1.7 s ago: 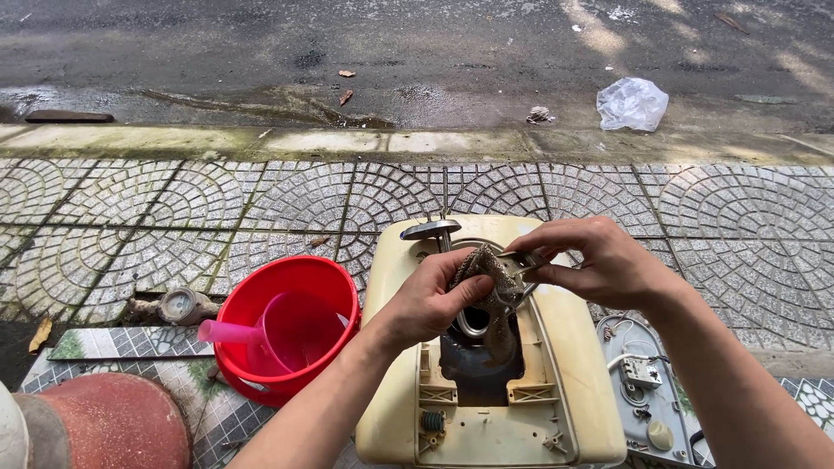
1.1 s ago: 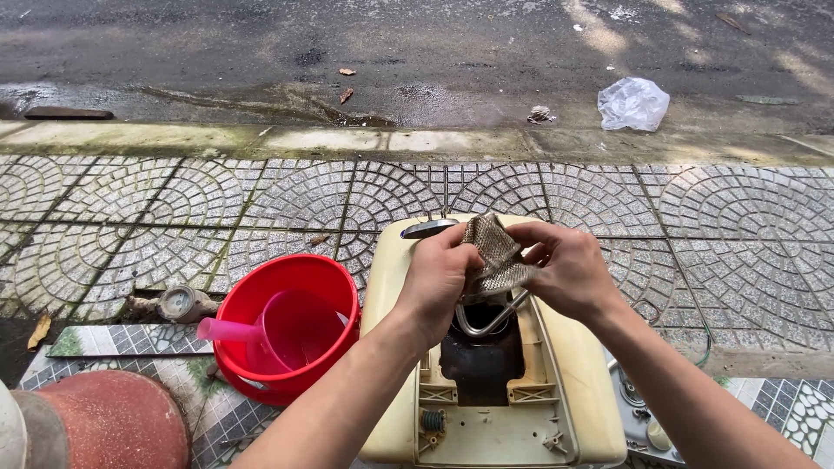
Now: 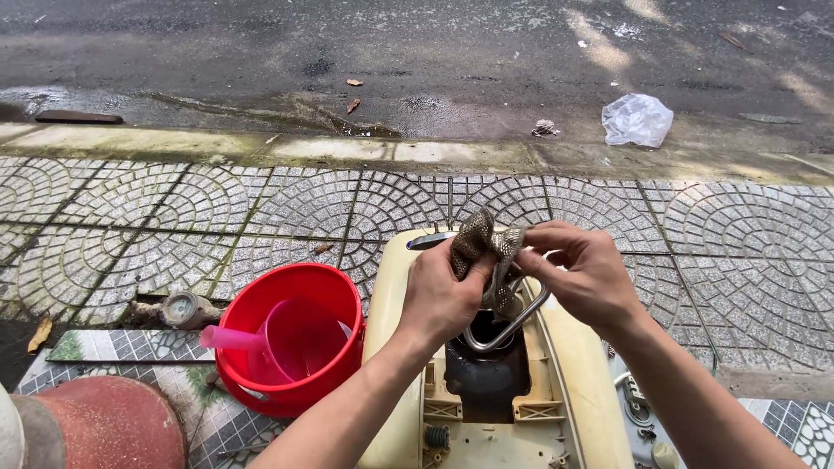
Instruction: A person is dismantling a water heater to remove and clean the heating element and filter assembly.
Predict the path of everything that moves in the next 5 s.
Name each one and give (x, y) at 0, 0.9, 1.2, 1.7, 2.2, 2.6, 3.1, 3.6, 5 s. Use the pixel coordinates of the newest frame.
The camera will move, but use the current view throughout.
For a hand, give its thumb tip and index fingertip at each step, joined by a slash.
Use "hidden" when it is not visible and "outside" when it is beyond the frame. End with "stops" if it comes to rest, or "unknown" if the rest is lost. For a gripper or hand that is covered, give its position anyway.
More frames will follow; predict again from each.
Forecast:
metal heating element: (493, 319) (497, 309) (490, 299) (488, 302) (499, 293) (494, 275) (504, 311) (459, 278) (420, 268)
mesh scouring cloth: (486, 254) (495, 284) (504, 286) (514, 280) (526, 306) (529, 323) (434, 241) (476, 305) (454, 300)
left hand: (500, 259)/(489, 268) (488, 293)/(501, 263) (496, 296)/(506, 259) (500, 287)/(501, 264) (512, 300)/(495, 269) (520, 310)/(487, 276) (431, 233)/(417, 217) (464, 324)/(470, 289) (484, 304)/(465, 313)
right hand: (515, 250)/(511, 239) (514, 273)/(520, 247) (526, 268)/(534, 245) (579, 216)/(571, 221) (557, 299)/(538, 276) (562, 312)/(552, 307) (574, 246)/(561, 253) (488, 264)/(486, 260) (508, 238)/(488, 251)

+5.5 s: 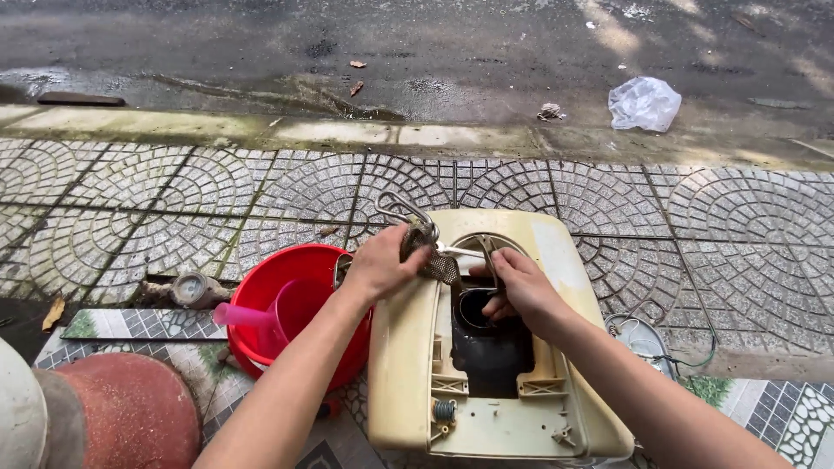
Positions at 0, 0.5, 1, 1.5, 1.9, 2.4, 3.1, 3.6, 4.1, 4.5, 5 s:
metal heating element: (397, 219) (444, 199) (505, 221) (473, 209) (477, 223) (500, 273) (482, 254) (483, 228) (490, 245) (481, 233) (472, 232)
mesh scouring cloth: (430, 254) (443, 231) (481, 250) (445, 236) (433, 258) (463, 226) (445, 266) (469, 261) (466, 271) (459, 268) (431, 243)
left hand: (422, 247)/(411, 245) (446, 239)/(438, 231) (493, 255)/(486, 247) (448, 231)/(442, 212) (439, 255)/(434, 238) (471, 251)/(457, 238) (434, 286)/(443, 274) (467, 249)/(455, 246) (461, 244)/(444, 242) (439, 275)/(433, 274) (413, 229)/(432, 218)
right hand: (497, 249)/(486, 265) (527, 253)/(527, 254) (540, 210)/(514, 232) (537, 225)/(504, 241) (546, 212)/(543, 228) (534, 227)/(546, 219) (533, 229)/(542, 210) (504, 304)/(512, 282) (503, 290)/(524, 283) stops

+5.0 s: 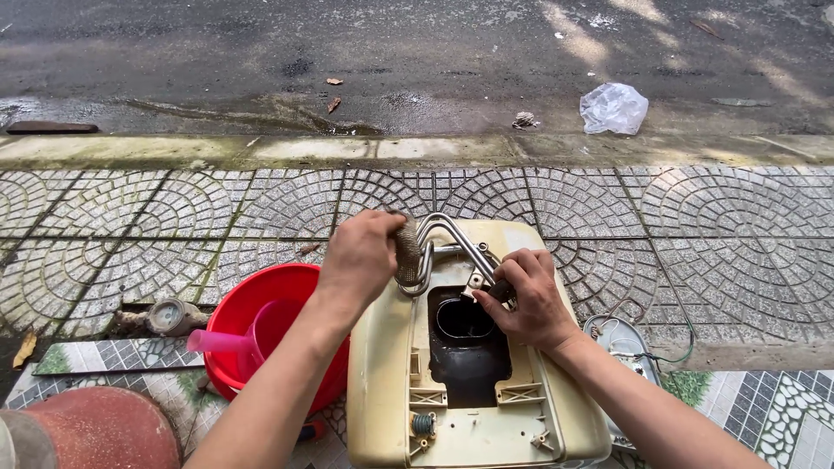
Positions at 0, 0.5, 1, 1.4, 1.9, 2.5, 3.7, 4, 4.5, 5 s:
metal heating element: (446, 237) (449, 253) (444, 255) (449, 269) (444, 268) (441, 269) (440, 251) (441, 243) (445, 242) (438, 258)
mesh scouring cloth: (407, 250) (427, 226) (413, 288) (439, 238) (435, 246) (432, 259) hidden hidden (407, 248) (397, 226)
left hand: (387, 237)/(407, 225) (411, 221)/(423, 234) (393, 269)/(394, 276) (428, 239)/(434, 251) (430, 234)/(446, 251) (425, 240)/(448, 249) (390, 250)/(392, 253) (391, 228)/(399, 239) (390, 271)/(411, 274) (411, 224)/(404, 221)
right hand: (475, 292)/(496, 281) (473, 303)/(491, 289) (471, 307)/(496, 285) (472, 312)/(495, 287) (471, 313)/(495, 287) (467, 315)/(492, 287) (471, 309)/(492, 281) stops

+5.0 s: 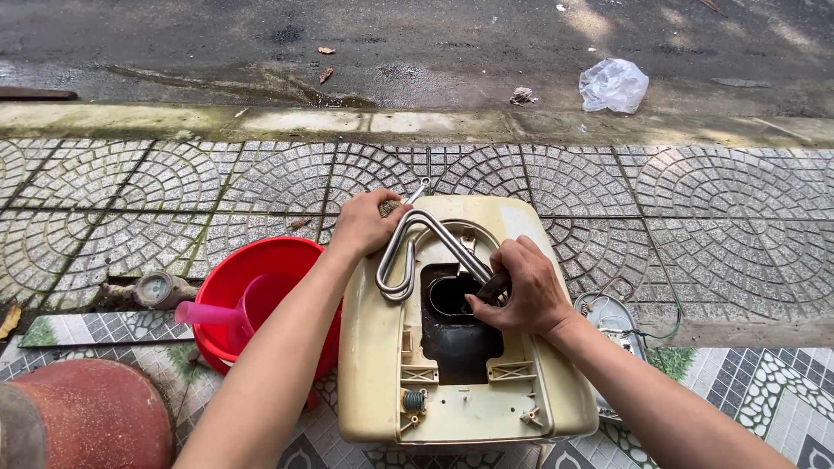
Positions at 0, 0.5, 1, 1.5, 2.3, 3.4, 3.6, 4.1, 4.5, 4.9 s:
metal heating element: (430, 241) (432, 240) (435, 231) (469, 257) (447, 250) (442, 259) (437, 254) (451, 250) (452, 244) (432, 238)
mesh scouring cloth: (390, 208) (371, 225) (373, 215) (469, 230) (463, 245) (459, 261) (461, 228) (475, 194) (453, 237) (427, 210)
left hand: (404, 207)/(397, 204) (381, 211)/(392, 208) (370, 187)/(376, 178) (456, 231)/(456, 234) (444, 222)/(455, 240) (443, 248)/(460, 245) (448, 208)/(461, 207) (463, 181)/(463, 190) (440, 250)/(470, 240) (412, 204)/(424, 214)

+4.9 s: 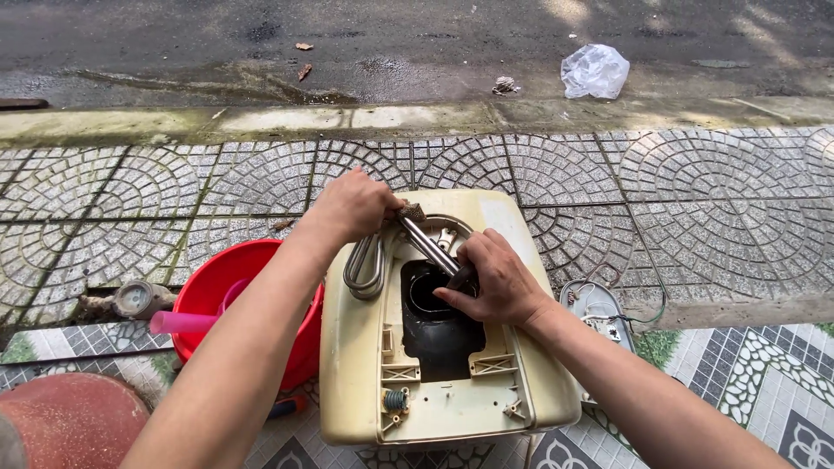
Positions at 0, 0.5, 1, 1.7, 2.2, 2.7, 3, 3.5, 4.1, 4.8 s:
metal heating element: (410, 241) (415, 248) (434, 259) (409, 236) (413, 237) (387, 226) (423, 249) (414, 241) (426, 253) (401, 239)
mesh scouring cloth: (407, 212) (412, 225) (430, 246) (351, 241) (395, 231) (439, 221) (419, 217) hidden hidden (392, 265)
left hand: (390, 207)/(404, 217) (402, 215)/(418, 223) (420, 234)/(440, 245) (349, 264)/(351, 274) (373, 203)/(379, 215) (429, 238)/(432, 255) (399, 208)/(412, 226) (369, 221)/(372, 227) (389, 222)/(396, 226) (397, 302)/(399, 310)

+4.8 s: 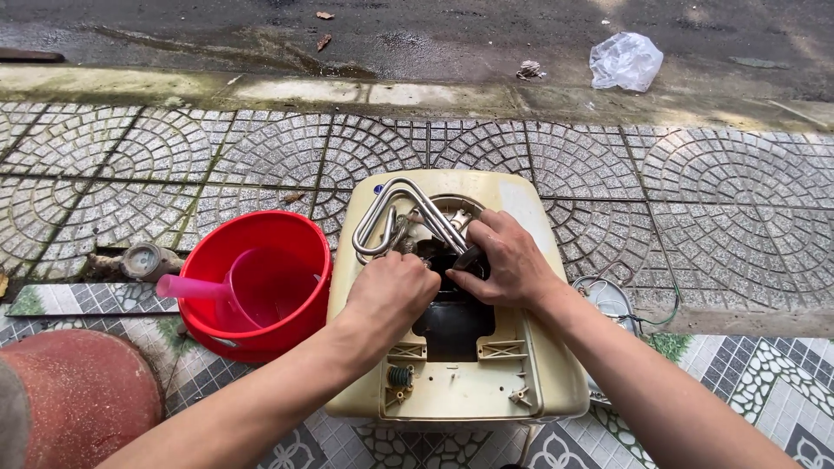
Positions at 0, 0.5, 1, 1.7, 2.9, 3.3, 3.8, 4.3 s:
metal heating element: (414, 215) (413, 217) (419, 218) (398, 201) (418, 202) (404, 206) (449, 231) (448, 229)
mesh scouring cloth: (404, 241) (357, 231) (406, 179) hidden (452, 236) (468, 233) (438, 191) (428, 214)
left hand: (407, 279)/(408, 287) (348, 227)/(352, 227) (391, 182)/(390, 190) (455, 224)/(457, 240) (431, 246)/(435, 219) (444, 230)/(458, 230) (423, 194)/(430, 207) (415, 179)/(421, 192)

